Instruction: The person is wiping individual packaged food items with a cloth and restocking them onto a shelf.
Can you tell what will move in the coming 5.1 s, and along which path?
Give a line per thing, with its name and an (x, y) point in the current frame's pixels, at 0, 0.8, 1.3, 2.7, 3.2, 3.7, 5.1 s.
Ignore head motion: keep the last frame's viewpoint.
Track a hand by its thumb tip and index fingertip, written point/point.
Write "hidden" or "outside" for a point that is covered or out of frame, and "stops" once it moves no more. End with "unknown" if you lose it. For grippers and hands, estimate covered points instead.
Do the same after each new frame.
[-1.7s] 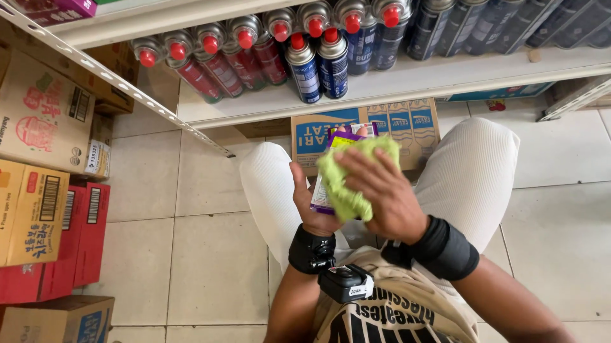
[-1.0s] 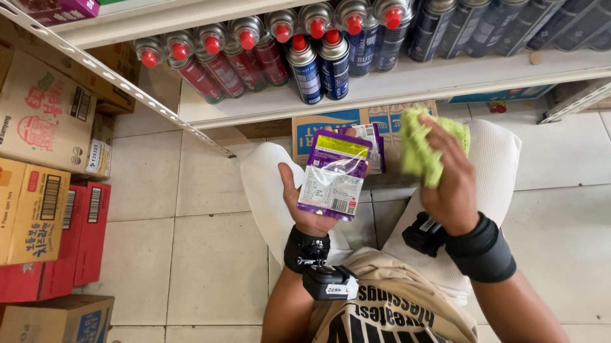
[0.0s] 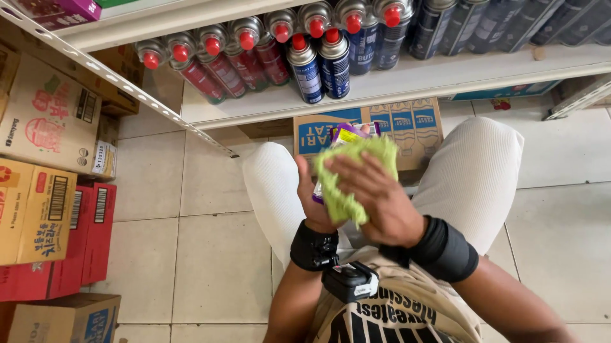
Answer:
green cleaning cloth: (353, 176) (365, 180) (342, 200) hidden hidden outside (392, 126)
purple soup base packet: (338, 164) (328, 162) (338, 155) outside outside outside outside
left hand: (288, 155)/(350, 133) (256, 161)/(333, 119) (269, 157)/(343, 125) outside outside outside outside
right hand: (364, 210)/(342, 177) (365, 210)/(353, 179) (354, 226)/(333, 207) unknown

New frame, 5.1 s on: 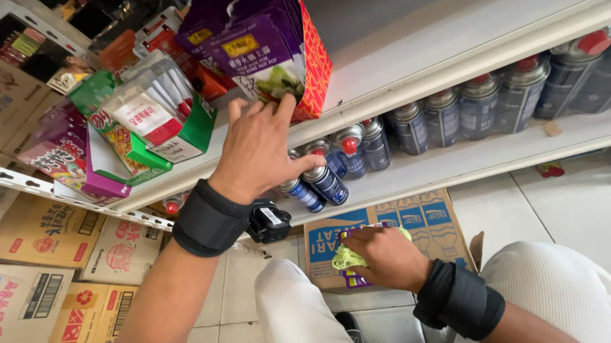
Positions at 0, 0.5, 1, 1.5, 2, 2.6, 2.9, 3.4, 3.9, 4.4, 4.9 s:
green cleaning cloth: (361, 252) (368, 258) (442, 207) (460, 224) (433, 251) (290, 308) (290, 308) (293, 315) (293, 339) (272, 339) outside
purple soup base packet: (355, 234) (355, 234) (355, 234) (365, 268) (350, 269) (310, 307) (296, 288) (295, 318) (275, 309) (281, 293) (283, 282)
left hand: (326, 164)/(288, 111) (298, 99)/(282, 123) unknown
right hand: (356, 271)/(345, 242) (361, 275)/(354, 246) (425, 215)/(430, 202) (497, 213)/(473, 200) (425, 270)/(423, 256) outside/(284, 313) outside/(277, 331) outside/(288, 318) outside/(288, 342) outside outside

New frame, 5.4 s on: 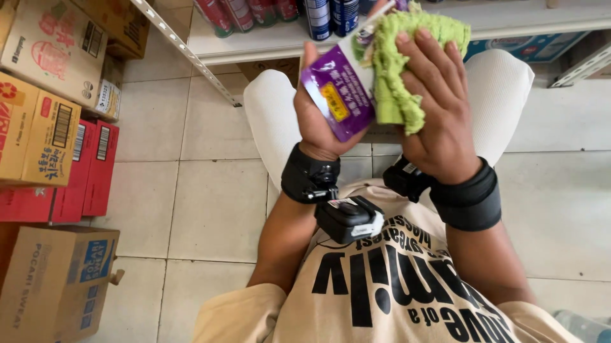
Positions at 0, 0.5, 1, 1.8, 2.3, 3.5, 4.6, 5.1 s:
green cleaning cloth: (412, 62) (381, 106) (374, 129) (374, 138) (352, 141) (451, 109) (399, 86) (373, 93)
purple soup base packet: (351, 76) (338, 88) (344, 101) (345, 104) (351, 100) (380, 121) (379, 128) (353, 130)
left hand: (301, 40)/(377, 16) (289, 66)/(362, 42) (301, 87)/(364, 75) (298, 86)/(361, 66) (298, 83)/(371, 60) (309, 112)/(338, 83) (329, 120)/(369, 106) (331, 115)/(358, 93)
right hand: (389, 118)/(378, 90) (389, 151)/(368, 119) (387, 166)/(364, 132) (398, 166)/(375, 136) (373, 182)/(344, 150) (413, 120)/(417, 100) (381, 121)/(382, 78) (356, 130)/(366, 79)

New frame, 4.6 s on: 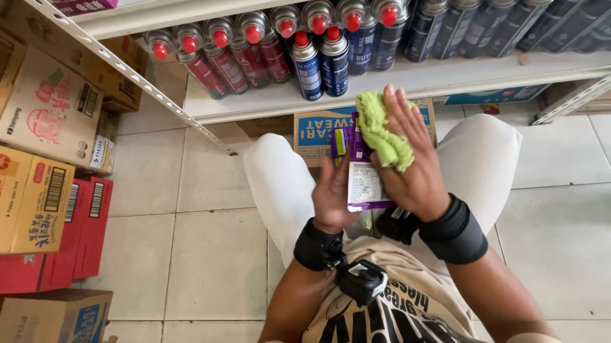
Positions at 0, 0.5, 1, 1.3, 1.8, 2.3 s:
green cleaning cloth: (384, 131) (360, 138) (354, 146) (357, 133) (366, 148) (368, 142)
purple soup base packet: (368, 166) (344, 169) (332, 154) (339, 163) (351, 158) (352, 173)
left hand: (320, 160)/(357, 145) (322, 156)/(346, 134) (313, 151)/(341, 134) (314, 150)/(339, 130) (331, 149)/(356, 134) (330, 157)/(354, 140)
right hand: (370, 163)/(367, 125) (346, 173)/(352, 127) (349, 175)/(343, 141) (346, 174)/(341, 139) (360, 189)/(350, 158) (359, 177)/(356, 141)

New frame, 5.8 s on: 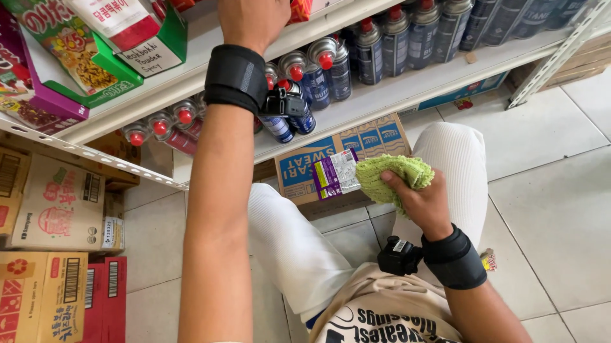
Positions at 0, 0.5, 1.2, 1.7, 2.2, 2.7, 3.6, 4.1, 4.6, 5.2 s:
green cleaning cloth: (391, 177) (413, 171) (449, 163) (463, 172) (396, 187) (334, 194) (338, 182) (333, 190) (329, 208) (336, 205)
purple soup base packet: (337, 172) (337, 172) (349, 169) (353, 160) (348, 171) (326, 188) (324, 212) (312, 202) (301, 194) (304, 194)
right hand: (385, 174)/(388, 170) (421, 161)/(417, 155) (472, 175)/(457, 150) (489, 177)/(468, 157) (394, 206)/(392, 177) (334, 232)/(323, 193) (343, 222)/(321, 196) (341, 233)/(318, 203) (346, 242)/(319, 219) (346, 230)/(331, 210)

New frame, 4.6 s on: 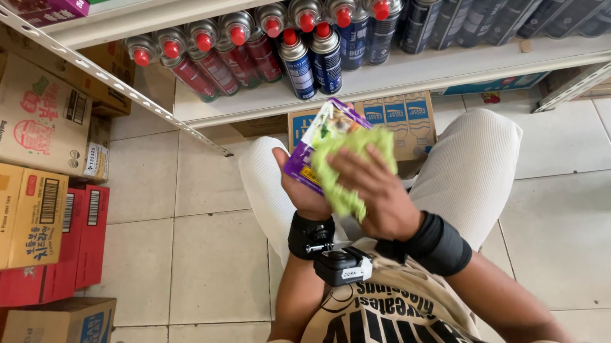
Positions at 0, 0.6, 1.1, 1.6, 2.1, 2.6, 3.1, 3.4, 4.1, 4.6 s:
green cleaning cloth: (351, 170) (360, 167) (381, 160) (355, 176) (359, 170) (371, 148) (377, 168) (410, 157) (377, 132) (352, 182)
purple soup base packet: (325, 148) (329, 148) (333, 155) (340, 138) (337, 147) (330, 151) (351, 150) (365, 152) (345, 160) (341, 147)
left hand: (272, 149)/(330, 118) (267, 152)/(332, 115) (269, 158)/(336, 126) (271, 143)/(344, 105) (298, 140)/(344, 117) (299, 141)/(334, 115) (329, 162)/(339, 126) (343, 172)/(348, 131) (306, 149)/(343, 121) (313, 143)/(345, 118)
right hand: (362, 209)/(339, 179) (366, 197)/(355, 171) (377, 193)/(375, 155) (359, 206)/(345, 176) (362, 207)/(345, 177) (366, 189)/(364, 152) (385, 189)/(380, 159) (380, 160)/(387, 138) (368, 173)/(360, 140) (365, 218)/(336, 190)

